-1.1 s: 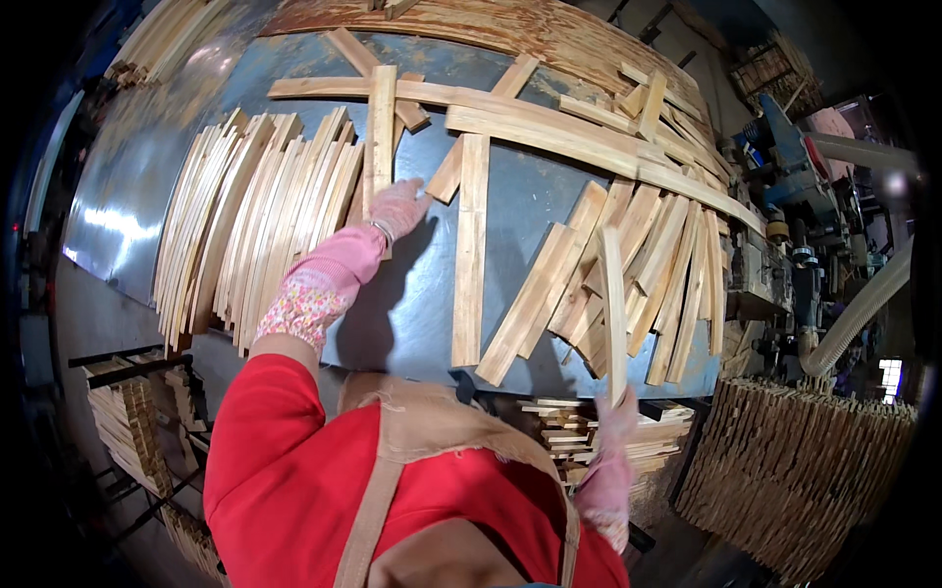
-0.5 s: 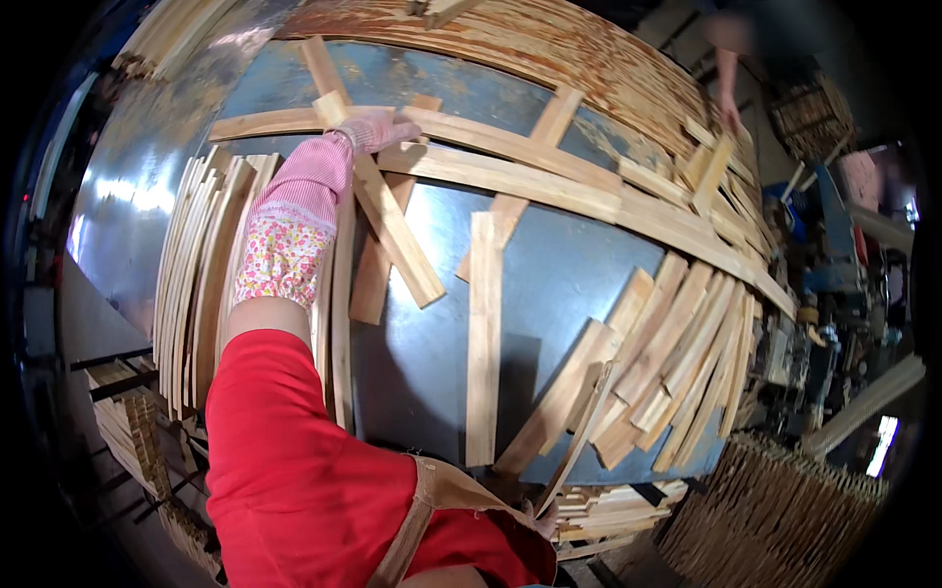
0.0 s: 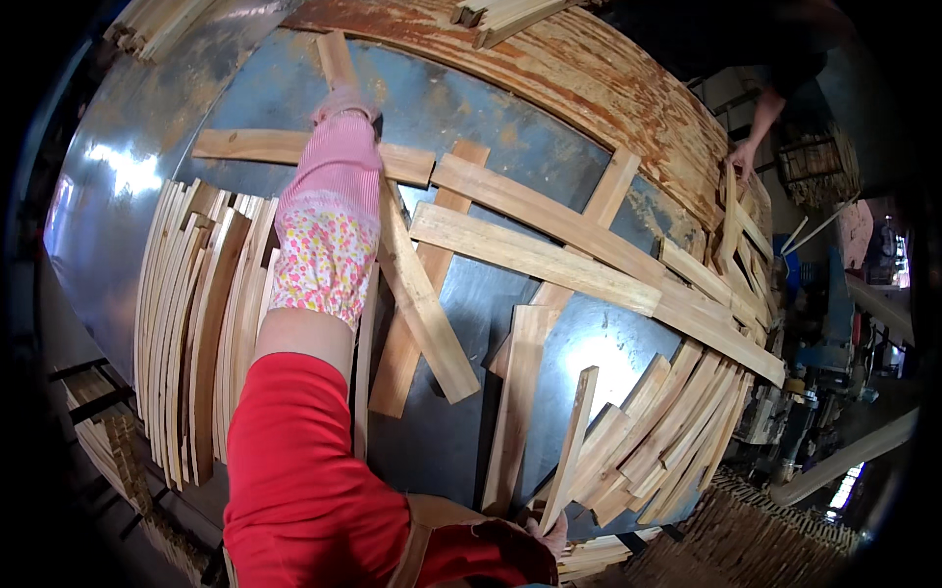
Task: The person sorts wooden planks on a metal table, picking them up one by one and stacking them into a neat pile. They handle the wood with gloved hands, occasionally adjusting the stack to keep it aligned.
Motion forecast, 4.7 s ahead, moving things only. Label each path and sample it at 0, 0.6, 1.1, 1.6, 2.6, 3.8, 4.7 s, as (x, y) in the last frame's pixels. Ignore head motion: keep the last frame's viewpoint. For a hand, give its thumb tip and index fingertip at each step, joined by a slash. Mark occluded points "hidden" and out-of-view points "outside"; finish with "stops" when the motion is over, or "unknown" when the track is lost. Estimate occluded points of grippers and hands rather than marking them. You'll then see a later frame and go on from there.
thin pale wooden plank: (568, 448) (603, 424) (602, 474) (632, 540) hidden hidden hidden
light tan wooden plank: (344, 96) (750, 120) (524, 467) (524, 467) (524, 467) (513, 426) hidden
wide reddish wooden plank: (514, 409) (514, 409) (514, 409) (533, 418) (564, 481) (269, 575) hidden
left hand: (378, 109)/(340, 96) (631, 104)/(685, 54) (584, 503)/(588, 500) (546, 458)/(542, 419) (533, 538)/(545, 495) (276, 581)/(275, 572) (278, 554)/(284, 545)
right hand: (527, 522)/(553, 504) (549, 507)/(562, 492) (545, 538)/(555, 521) (575, 566)/(577, 560) (605, 532)/(600, 531) (476, 445)/(488, 415) (376, 400)/(396, 378)

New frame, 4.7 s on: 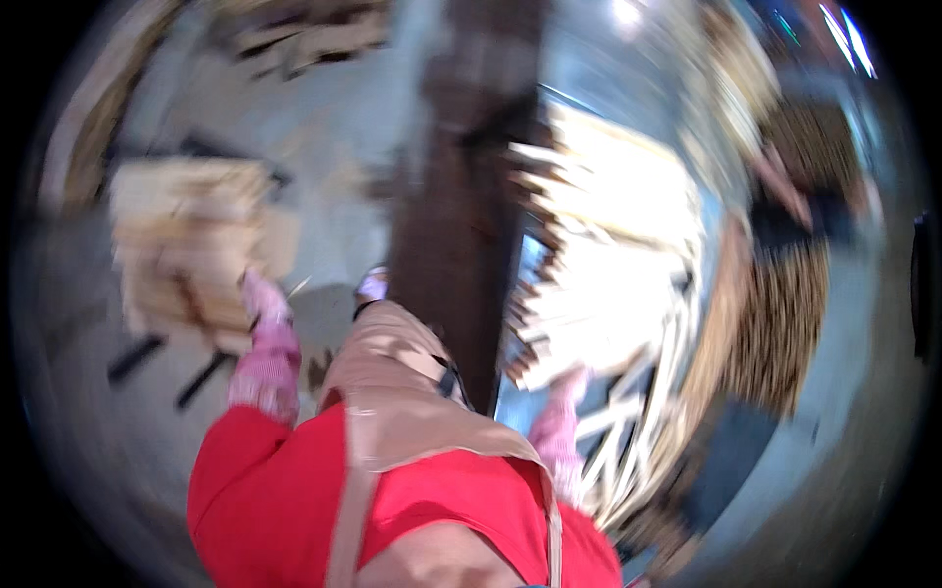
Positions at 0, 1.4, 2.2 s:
thick pale wooden plank: (643, 330) (643, 330) (607, 179)
row of stacked wooden planks: (606, 250) (612, 110) (625, 122)
left hand: (243, 265)/(251, 266) (577, 66)/(599, 54) (638, 110)/(650, 94)
right hand: (571, 337)/(566, 337) (599, 169)/(593, 193) (599, 174)/(594, 192)

